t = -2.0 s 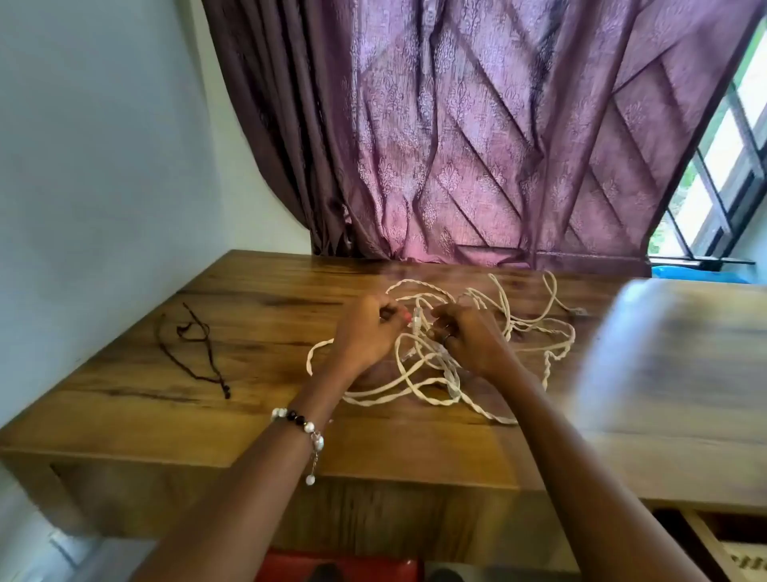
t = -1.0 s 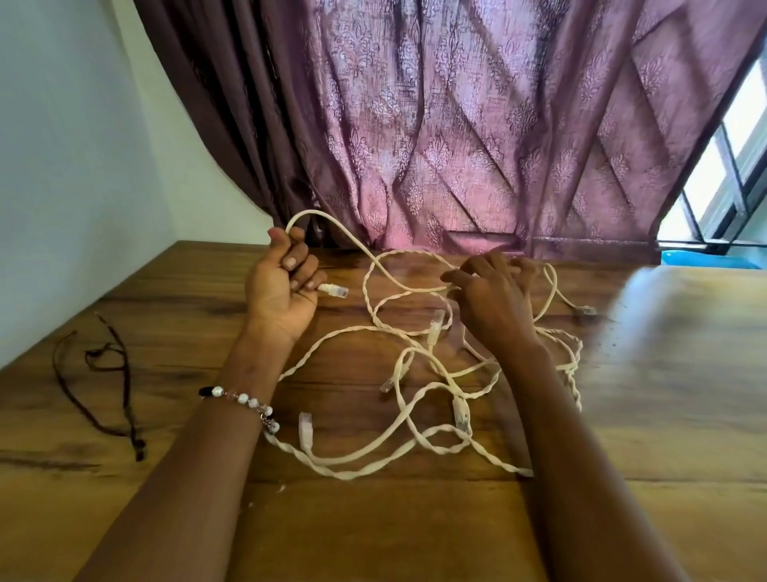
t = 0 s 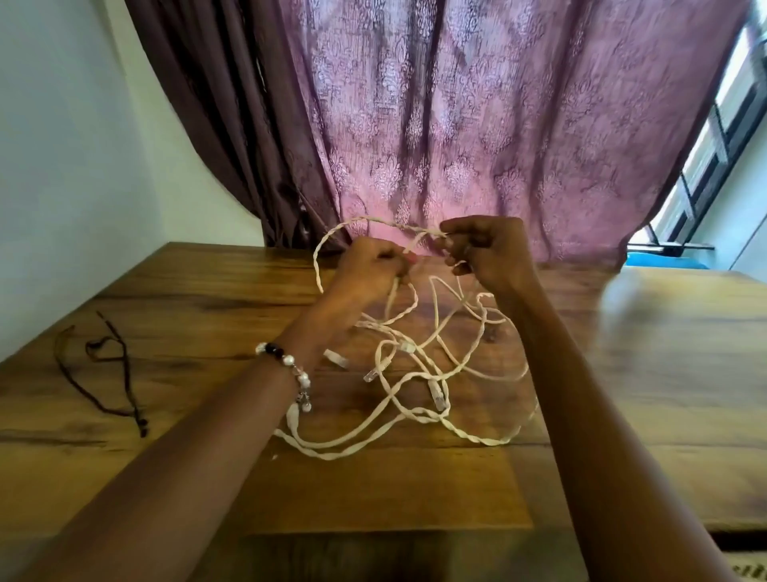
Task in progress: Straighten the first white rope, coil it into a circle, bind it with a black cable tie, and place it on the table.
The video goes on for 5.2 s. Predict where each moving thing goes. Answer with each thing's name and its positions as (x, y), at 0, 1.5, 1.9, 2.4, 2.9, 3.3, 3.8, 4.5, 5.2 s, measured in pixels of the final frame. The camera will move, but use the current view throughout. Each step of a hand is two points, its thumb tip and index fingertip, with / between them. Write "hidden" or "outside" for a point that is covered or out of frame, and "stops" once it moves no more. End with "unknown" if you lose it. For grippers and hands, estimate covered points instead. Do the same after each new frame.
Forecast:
smooth white rope (cable): (425, 276) (424, 243) (395, 229) (312, 216) (321, 229) (375, 280) (259, 193) (332, 257) (317, 269)
twisted white rope bundle: (407, 366) (420, 377) (420, 377) (420, 377) (422, 369) (422, 383) (431, 373) (522, 336) (524, 337)
left hand: (410, 261)/(416, 267) (393, 250)/(367, 202) (366, 225)/(381, 222) (274, 193)/(307, 194) (297, 187)/(319, 185) (397, 248)/(403, 194) (217, 202)/(225, 213) (319, 259)/(320, 254) (291, 244)/(289, 235)
right hand: (456, 249)/(443, 231) (462, 193)/(458, 182) (447, 213)/(445, 207) (468, 304)/(484, 295) (469, 264)/(453, 255) (392, 226)/(377, 203) (363, 372)/(362, 347) (449, 267)/(452, 277) (365, 335)/(359, 328)

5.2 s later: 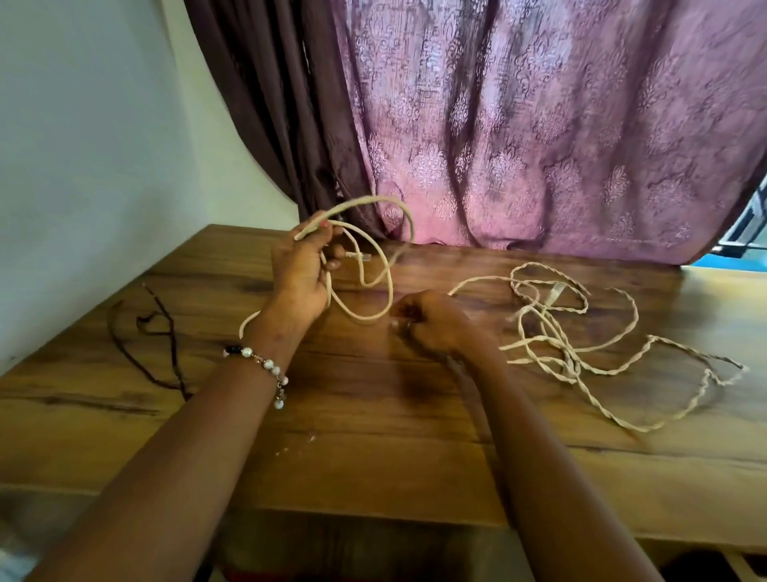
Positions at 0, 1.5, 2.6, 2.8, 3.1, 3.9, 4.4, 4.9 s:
smooth white rope (cable): (357, 254) (413, 300) (402, 284) (400, 275) (388, 268) (368, 304) (382, 311) (350, 282)
left hand: (332, 229)/(331, 219) (326, 272)/(325, 270) (260, 206)/(279, 205) (337, 248)/(353, 264) (332, 238)/(342, 237) (328, 242)/(350, 243) (332, 238)/(358, 268) (258, 213)/(284, 230)
right hand: (402, 324)/(395, 317) (450, 254)/(421, 240) (426, 269)/(414, 262) (428, 259)/(415, 255) (408, 265)/(409, 256) (378, 265)/(371, 243) (402, 245)/(392, 226) (371, 297)/(365, 291)

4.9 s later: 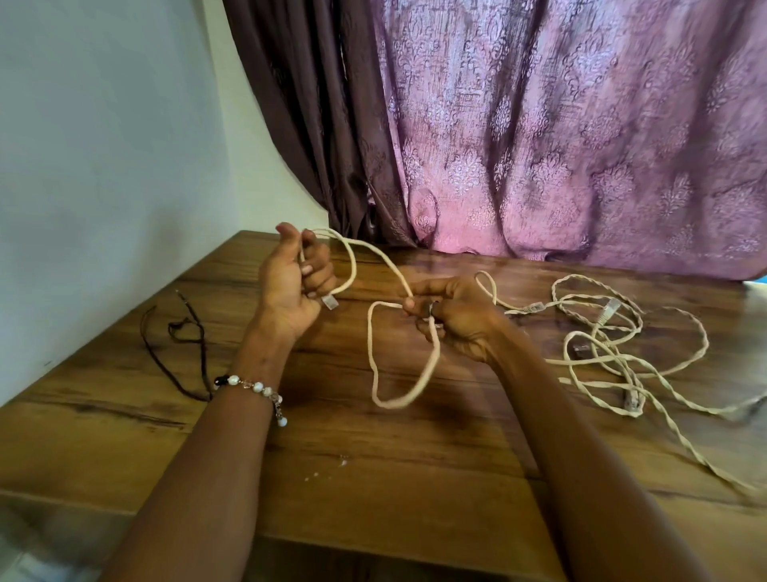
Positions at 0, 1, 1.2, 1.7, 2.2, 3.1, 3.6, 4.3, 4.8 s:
smooth white rope (cable): (383, 294) (397, 316) (397, 306) (392, 262) (378, 270) (377, 280) (414, 316) (397, 301) (370, 266)
left hand: (291, 221)/(318, 239) (389, 258)/(405, 269) (406, 282)/(407, 285) (316, 218)/(337, 251) (306, 225)/(329, 239) (366, 241)/(392, 256) (399, 258)/(415, 296) (384, 247)/(382, 281) (319, 225)/(334, 243)
right hand: (405, 310)/(398, 303) (399, 285)/(416, 272) (419, 285)/(424, 276) (446, 256)/(457, 231) (448, 315)/(434, 289) (396, 305)/(378, 303) (460, 248)/(462, 245) (473, 246)/(460, 249) (414, 316)/(398, 279)

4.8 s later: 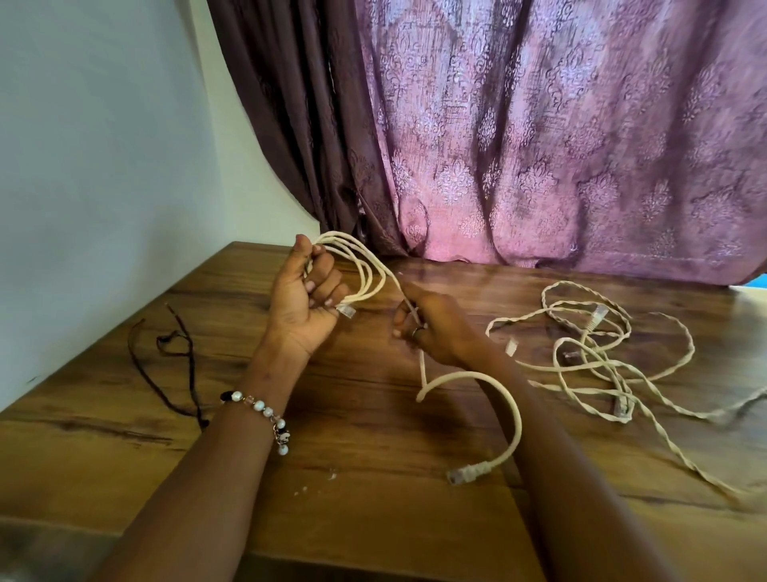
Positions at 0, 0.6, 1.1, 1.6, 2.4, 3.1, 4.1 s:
smooth white rope (cable): (360, 276) (347, 269) (337, 282) (357, 275) (372, 289) (376, 298) (396, 311)
left hand: (308, 236)/(323, 254) (289, 231)/(313, 247) (323, 239)/(352, 250) (377, 266)/(366, 268) (340, 250)/(350, 272) (368, 260)/(390, 284) (381, 273)/(381, 298)
right hand: (404, 325)/(389, 289) (452, 309)/(434, 262) (388, 354)/(385, 351) (394, 313)/(384, 297) (437, 307)/(417, 300) (379, 309)/(381, 297) (384, 311)/(404, 269)

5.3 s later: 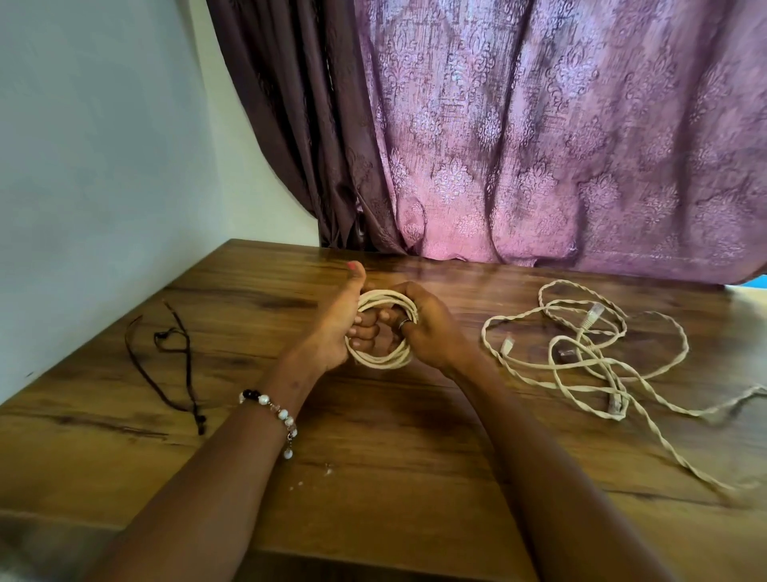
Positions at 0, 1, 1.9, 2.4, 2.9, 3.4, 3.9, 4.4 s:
smooth white rope (cable): (382, 329) (381, 330) (386, 338) (361, 353) (308, 338) (307, 352) (314, 349) (396, 310)
short curled black cable tie: (164, 341) (164, 341) (164, 341) (164, 341) (164, 341) (163, 340) (201, 303) (370, 291)
long black cable tie: (188, 365) (188, 365) (188, 365) (188, 365) (188, 365) (188, 365) (174, 382) (183, 367)
long black cable tie: (146, 378) (146, 378) (146, 378) (146, 378) (146, 378) (146, 378) (147, 400) (145, 370)
left hand: (359, 257)/(380, 300) (370, 268)/(376, 300) (367, 279)/(364, 270) (340, 290)/(352, 298) (131, 318)/(137, 318) (160, 340)/(175, 328) (175, 310)/(177, 301) (346, 290)/(347, 285)
right hand: (391, 314)/(385, 298) (391, 279)/(382, 312) (394, 274)/(391, 311) (360, 298)/(362, 317) (315, 291)/(318, 305) (312, 306)/(311, 320) (321, 299)/(319, 320) (431, 256)/(410, 282)

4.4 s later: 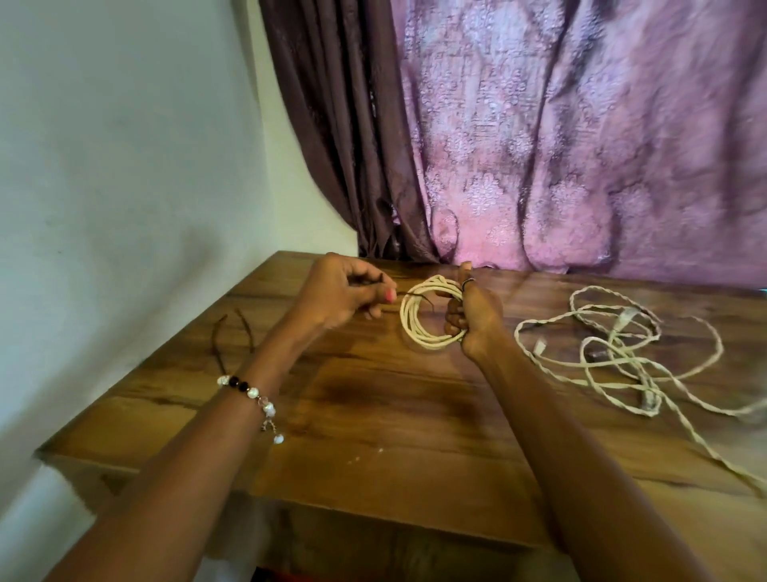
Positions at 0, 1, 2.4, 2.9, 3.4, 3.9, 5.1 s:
smooth white rope (cable): (433, 313) (451, 314) (446, 328) (443, 331) (444, 333) (439, 330) (433, 349)
short curled black cable tie: (415, 294) (468, 274) (436, 288) (436, 290) (445, 300) (445, 303) (428, 302)
left hand: (392, 294)/(393, 290) (452, 308)/(446, 303) (430, 296)/(428, 280) (436, 295)/(430, 283) (431, 296)/(437, 285) (436, 296)/(438, 281) (400, 259)/(399, 259)
right hand: (465, 263)/(445, 287) (472, 284)/(464, 282) (449, 287)/(443, 282) (443, 290)/(437, 287) (441, 293)/(446, 288) (438, 293)/(440, 296) (426, 305)/(420, 304)

